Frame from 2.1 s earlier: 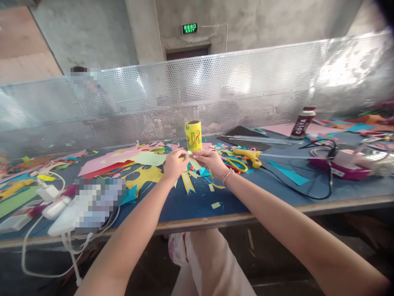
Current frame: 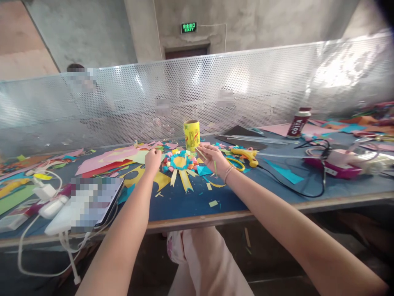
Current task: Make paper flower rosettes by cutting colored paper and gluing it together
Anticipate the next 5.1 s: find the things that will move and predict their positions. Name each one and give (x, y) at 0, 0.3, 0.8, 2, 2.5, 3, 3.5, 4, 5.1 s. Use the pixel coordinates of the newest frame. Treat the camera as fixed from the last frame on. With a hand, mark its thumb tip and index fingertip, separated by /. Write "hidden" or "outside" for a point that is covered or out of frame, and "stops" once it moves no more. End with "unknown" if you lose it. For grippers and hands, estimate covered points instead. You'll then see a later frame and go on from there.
light green paper strip: (201, 155) (194, 151) (193, 157) (206, 161) (181, 156) (182, 157) (189, 151) hidden (202, 164)
left hand: (158, 152)/(159, 157) (165, 155)/(166, 152) (184, 148)/(188, 156) (202, 167)/(198, 167) (182, 157)/(180, 160) (181, 155)/(181, 156) (184, 153)/(187, 154) (187, 154)/(194, 153) (168, 146)/(185, 144)

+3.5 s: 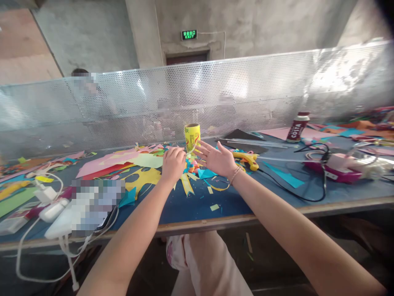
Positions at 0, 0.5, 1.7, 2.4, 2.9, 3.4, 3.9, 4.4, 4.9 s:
light green paper strip: (190, 155) hidden (203, 168) (194, 164) (184, 164) (182, 165) (185, 168) stops
yellow hot glue gun: (247, 158) (247, 158) (247, 158) (247, 158) (244, 156) (233, 149) (218, 140) (210, 143) (209, 144)
left hand: (185, 156)/(188, 157) (188, 158)/(195, 156) (169, 149)/(186, 148) (197, 162)/(195, 158) (185, 158)/(185, 158) (183, 158)/(182, 159) (186, 162)/(186, 165) stops
right hand: (217, 140)/(198, 142) (212, 145)/(197, 148) (203, 155)/(203, 148) (196, 161)/(192, 154) (235, 158)/(247, 153) unknown

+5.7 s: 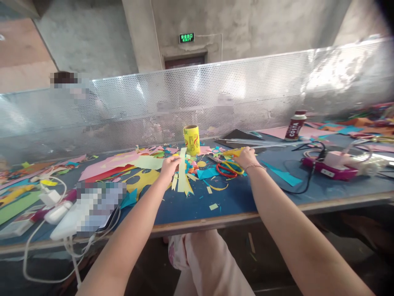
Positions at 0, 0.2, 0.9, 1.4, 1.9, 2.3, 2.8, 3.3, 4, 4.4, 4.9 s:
light green paper strip: (182, 169) (181, 165) (181, 157) (187, 159) (190, 160) (191, 159) (192, 159) (192, 160) (194, 164) (192, 162) (191, 160)
left hand: (183, 159)/(182, 159) (182, 157)/(180, 157) (181, 157)/(180, 157) (186, 160)/(187, 164) (192, 162)/(193, 166) (190, 163)/(194, 165) (190, 164)/(193, 167) (191, 163)/(195, 166) (190, 163)/(194, 167) (189, 162)/(191, 167) (189, 160)/(192, 157)
right hand: (232, 157)/(240, 151) (222, 159)/(226, 152) (187, 172)/(184, 174) (191, 162)/(192, 165) (190, 160)/(193, 161) (191, 159)/(195, 160) (191, 158)/(196, 160) (192, 156)/(196, 159) (194, 157)/(197, 157) stops

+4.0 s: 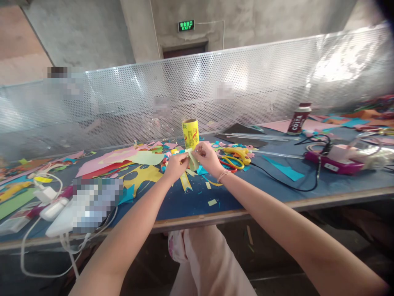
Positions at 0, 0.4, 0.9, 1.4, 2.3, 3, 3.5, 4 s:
light green paper strip: (193, 160) (190, 157) (189, 155) (190, 152) (190, 153) (192, 153) (188, 154) (178, 151)
left hand: (189, 158)/(192, 162) (187, 158)/(189, 162) (187, 156)/(191, 152) (185, 155)/(190, 149) (188, 155)/(191, 154) (185, 155)/(187, 154) (183, 155)/(184, 156) (175, 152)/(177, 153)
right hand: (193, 152)/(196, 152) (191, 154)/(193, 154) (190, 154)/(195, 151) (194, 149)/(196, 151) (194, 155)/(196, 154) (196, 153)/(196, 152) (199, 154)/(201, 156) (231, 155)/(239, 155)

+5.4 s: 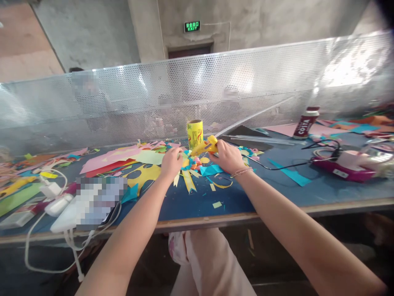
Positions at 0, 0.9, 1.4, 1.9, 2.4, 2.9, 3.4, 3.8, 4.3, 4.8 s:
light green paper strip: (184, 156) (184, 157) (184, 157) (181, 154) (187, 155) (194, 160) (196, 161) stops
yellow hot glue gun: (205, 147) (202, 149) (202, 149) (206, 146) (222, 155) (235, 161) stops
left hand: (180, 155)/(183, 153) (181, 155)/(184, 154) (180, 154)/(184, 154) (179, 153)/(182, 152) (185, 154)/(184, 154) (192, 159)/(192, 159) (194, 161)/(194, 161) (194, 165)/(197, 163) stops
right hand: (210, 152)/(215, 149) (210, 153)/(210, 151) (212, 152)/(210, 150) (212, 151)/(214, 147) (215, 154)/(217, 150) (199, 159)/(202, 156) (201, 157)/(203, 156) (202, 156)/(204, 156) stops

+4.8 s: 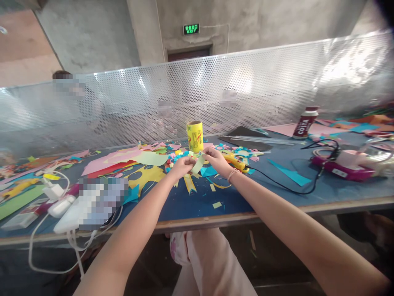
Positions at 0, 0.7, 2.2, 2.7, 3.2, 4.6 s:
light green paper strip: (198, 164) (198, 162) (192, 159) stops
yellow hot glue gun: (235, 162) (235, 162) (222, 156) (225, 156) hidden (212, 140)
left hand: (194, 166)/(197, 165) (194, 165)/(195, 163) (192, 163)/(192, 161) (189, 162)/(189, 160) stops
right hand: (202, 155)/(205, 156) (201, 157)/(203, 157) (219, 149)/(220, 149) (222, 161)/(230, 159) unknown

